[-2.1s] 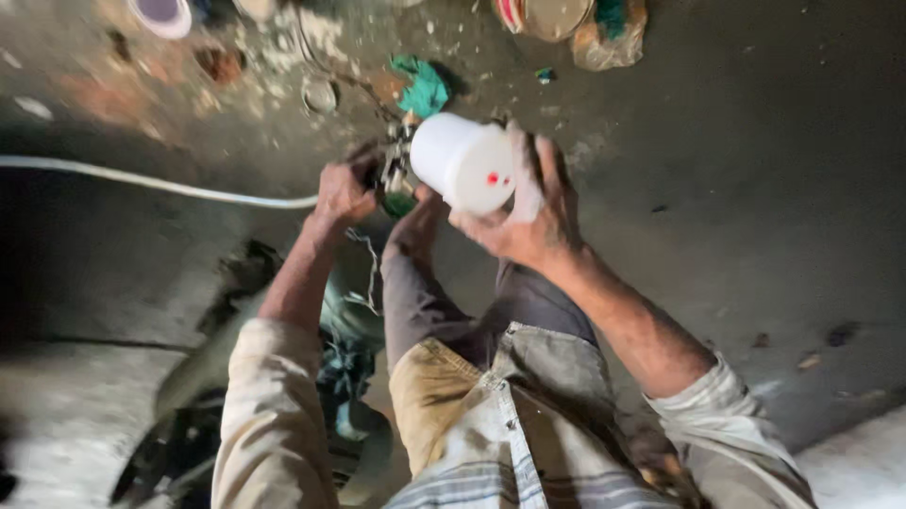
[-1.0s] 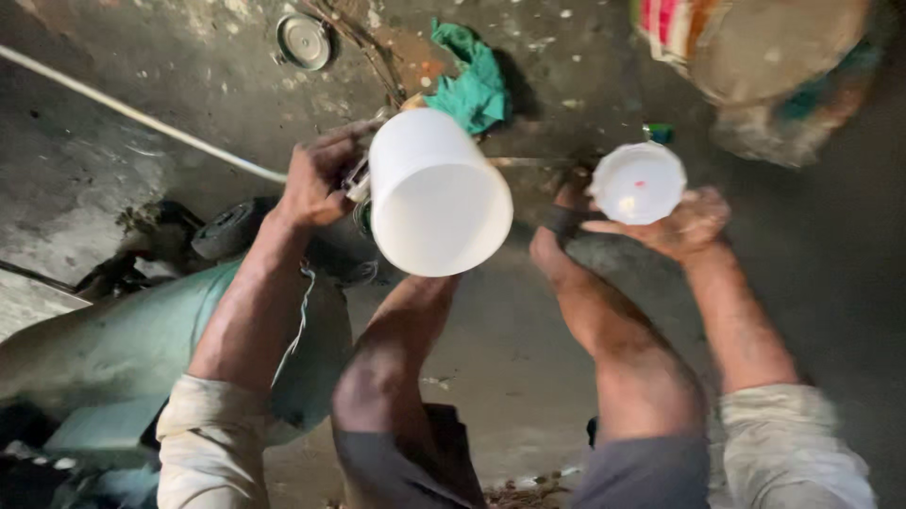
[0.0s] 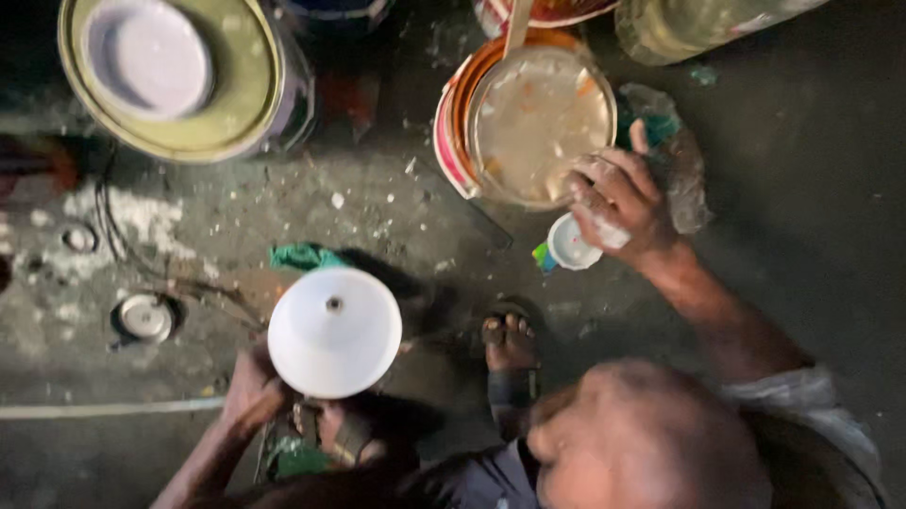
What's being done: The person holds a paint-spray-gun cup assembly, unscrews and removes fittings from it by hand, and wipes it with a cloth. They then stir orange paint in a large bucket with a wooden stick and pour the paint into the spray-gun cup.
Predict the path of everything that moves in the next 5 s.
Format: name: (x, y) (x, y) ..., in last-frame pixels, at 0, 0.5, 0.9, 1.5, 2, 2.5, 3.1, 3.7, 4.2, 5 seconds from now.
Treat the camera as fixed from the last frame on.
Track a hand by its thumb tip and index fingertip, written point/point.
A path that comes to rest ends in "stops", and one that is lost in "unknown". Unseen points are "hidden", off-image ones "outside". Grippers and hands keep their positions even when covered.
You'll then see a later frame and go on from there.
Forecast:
spray gun with white cup: (330, 336) (301, 344) (275, 351) (283, 388) (327, 323) (313, 314) (289, 306) (282, 301) stops
orange-coated paint can lid: (542, 124) (700, 169) (652, 189) stops
wooden stir stick: (520, 24) (520, 24) (520, 24) (631, 67) (646, 80) (642, 74) (643, 86) (631, 99) (647, 86) (622, 104)
left hand: (304, 363)/(311, 334) (304, 364)/(295, 334) (301, 379)/(283, 340) (305, 408)/(295, 379) (307, 358)/(315, 337) (305, 361)/(312, 339) (299, 356)/(292, 329) (287, 355)/(291, 334) stops
right hand: (573, 205)/(570, 185) (736, 228)/(732, 226) (688, 155)/(720, 130) (569, 100)/(564, 86) (595, 117)/(581, 102) (592, 99)/(588, 86) (589, 107)/(580, 99) (579, 110)/(572, 102) (592, 104)/(587, 93) (570, 119)/(561, 104)

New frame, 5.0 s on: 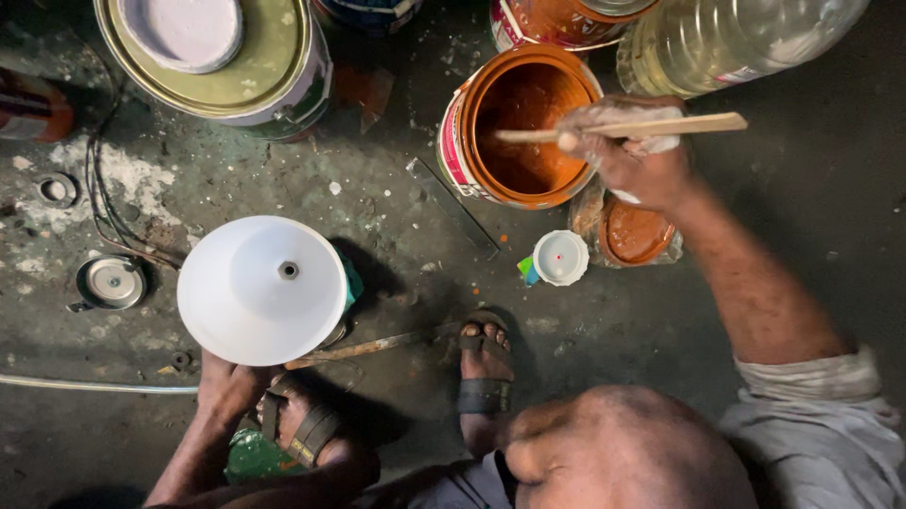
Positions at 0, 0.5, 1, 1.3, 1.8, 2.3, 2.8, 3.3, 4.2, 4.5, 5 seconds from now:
spray gun with white cup: (263, 291) (219, 249) (219, 231) (209, 241) (214, 198) (234, 188) (210, 196) (206, 211) (217, 219) (236, 219) (238, 219)
wooden stir stick: (623, 129) (633, 136) (625, 114) (645, 92) (554, 105) (547, 134) (665, 94) (691, 89) (596, 114) (602, 96) (643, 98)
left hand: (264, 342)/(269, 327) (262, 324)/(248, 312) (272, 316)/(272, 315) (270, 319)/(269, 306) (256, 300)/(263, 289) (256, 294)/(277, 288) (261, 307)/(275, 283) (262, 314)/(274, 295) (270, 316)/(283, 292) (279, 315)/(288, 290) (280, 315)/(287, 289)
right hand: (573, 141)/(567, 126) (583, 160)/(569, 149) (593, 122)/(598, 117) (623, 87)/(636, 77) (558, 122)/(559, 104) (543, 127)/(542, 117) (621, 111)/(617, 101) (648, 79)/(651, 76) (559, 140)/(543, 131) (575, 109)/(568, 97) (600, 97)/(597, 89)

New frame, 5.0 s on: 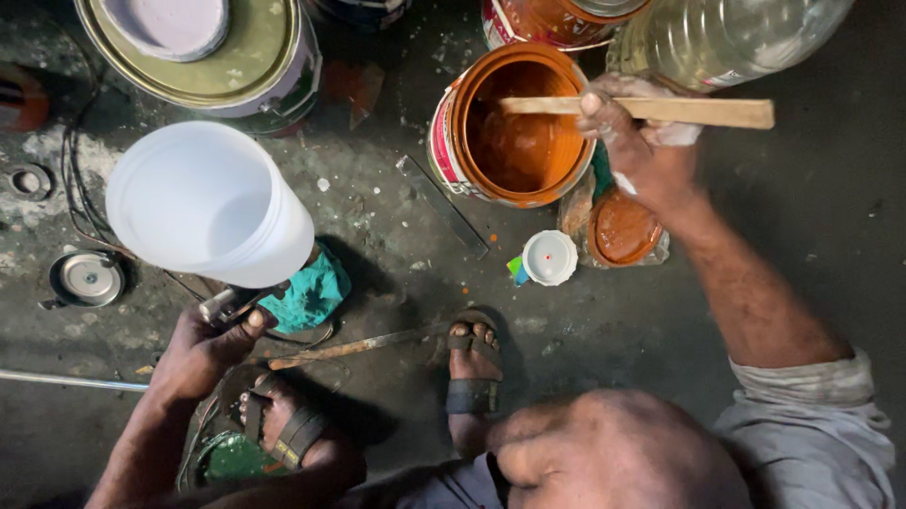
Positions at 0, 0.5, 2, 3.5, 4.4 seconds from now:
spray gun with white cup: (221, 218) (216, 229) (232, 234) (277, 283) (360, 283)
wooden stir stick: (637, 109) (633, 155) (633, 159) (658, 86) outside
orange paint can with pink label: (514, 126) (514, 126) (514, 126) (518, 124) (493, 168)
left hand: (263, 318)/(271, 291) (263, 322)/(264, 298) (274, 320)/(274, 300) (268, 319)/(267, 294) (315, 328)/(309, 314)
right hand: (595, 106)/(591, 98) (592, 172)/(582, 162) (588, 168)/(578, 163) (574, 125)/(592, 123) (590, 59)/(648, 2)

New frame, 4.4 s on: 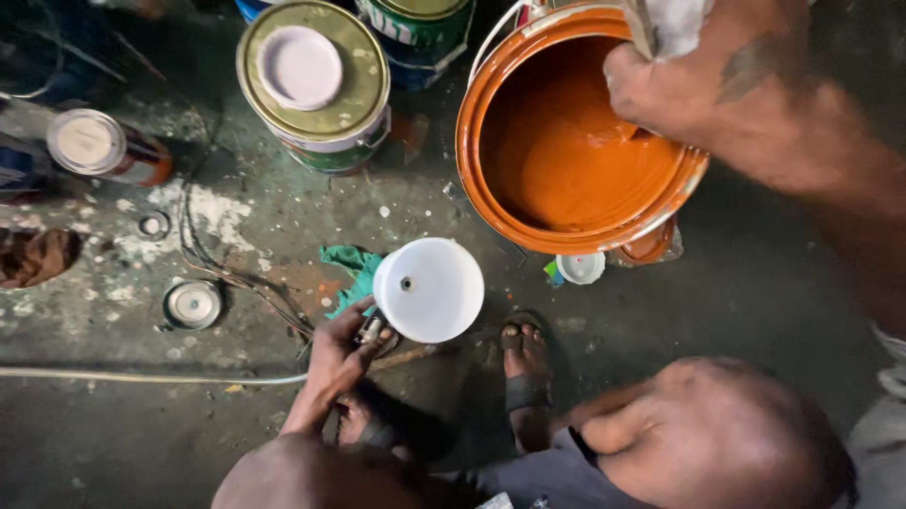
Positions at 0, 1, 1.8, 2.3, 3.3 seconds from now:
spray gun with white cup: (420, 296) (426, 270) (437, 258) (439, 257) (442, 253)
wooden stir stick: (640, 35) (369, 45) (343, 92) (339, 94) (321, 109)
orange paint can with pink label: (583, 130) (523, 149) (521, 148) (515, 147) (513, 142)
left hand: (385, 337)/(378, 326) (387, 332)/(382, 317) (392, 327)/(388, 311) (392, 324)/(389, 304) (395, 322)/(393, 296)
right hand: (621, 75)/(651, 41) (548, 72)/(574, 31) (525, 70)/(542, 21) (516, 78)/(529, 27) (495, 68)/(496, 13)

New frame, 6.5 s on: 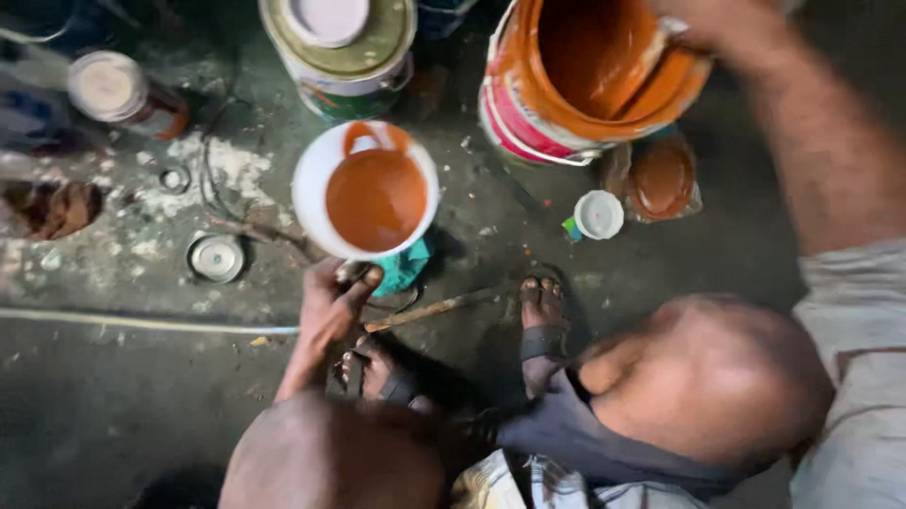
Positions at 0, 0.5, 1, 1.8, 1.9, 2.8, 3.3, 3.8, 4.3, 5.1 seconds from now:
spray gun with white cup: (365, 198) (231, 292) (220, 289) (292, 235) (283, 239) (329, 194) (373, 164) (397, 150) (398, 156) (411, 169)
white cup lid with red vent: (599, 215) (599, 215) (599, 215) (599, 215) (587, 216) (491, 96) (339, 107) (350, 113) (334, 123) (360, 149)
left hand: (378, 272)/(374, 271) (320, 309)/(314, 300) (320, 301)/(317, 293) (358, 264)/(351, 258) (358, 264)/(351, 257) (358, 250)/(351, 243) (368, 232)/(357, 210) (380, 230)/(360, 212) (377, 233)/(361, 216) (389, 235)/(373, 230)

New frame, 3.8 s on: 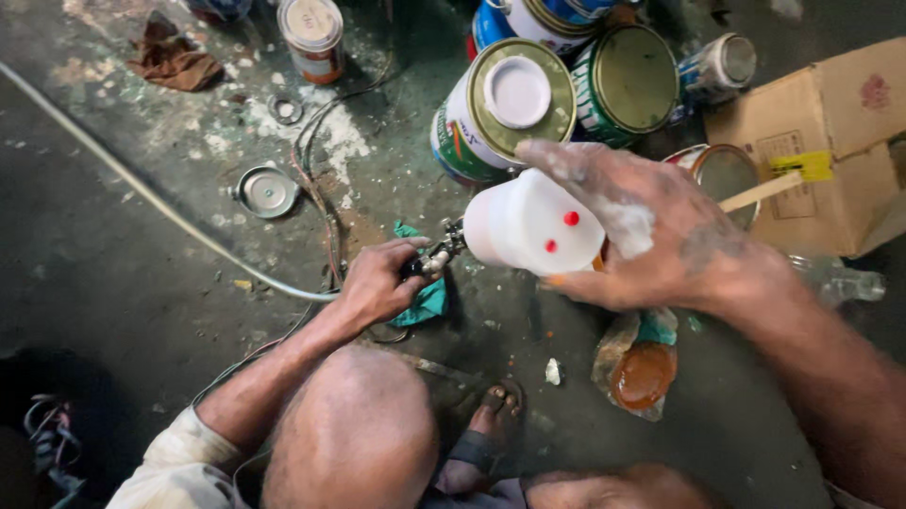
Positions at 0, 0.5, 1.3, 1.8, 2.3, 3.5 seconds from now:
spray gun with white cup: (488, 230) (486, 235) (489, 252) (482, 257) (439, 194) (300, 123)
white cup lid with red vent: (558, 223) (545, 223) (531, 242) (518, 244) (467, 140) (214, 31)
teal cloth rag: (423, 293) (423, 293) (423, 293) (423, 293) (423, 293) (414, 321)
left hand: (430, 279)/(422, 253) (425, 279)/(421, 256) (435, 288)/(423, 274) (424, 291)/(418, 273) (406, 260)/(398, 245) (344, 215)/(324, 201)
right hand: (554, 281)/(543, 153) (551, 281)/(516, 144) (521, 296)/(488, 212) (495, 299)/(482, 196) (499, 293)/(534, 214) (424, 339)/(411, 322)

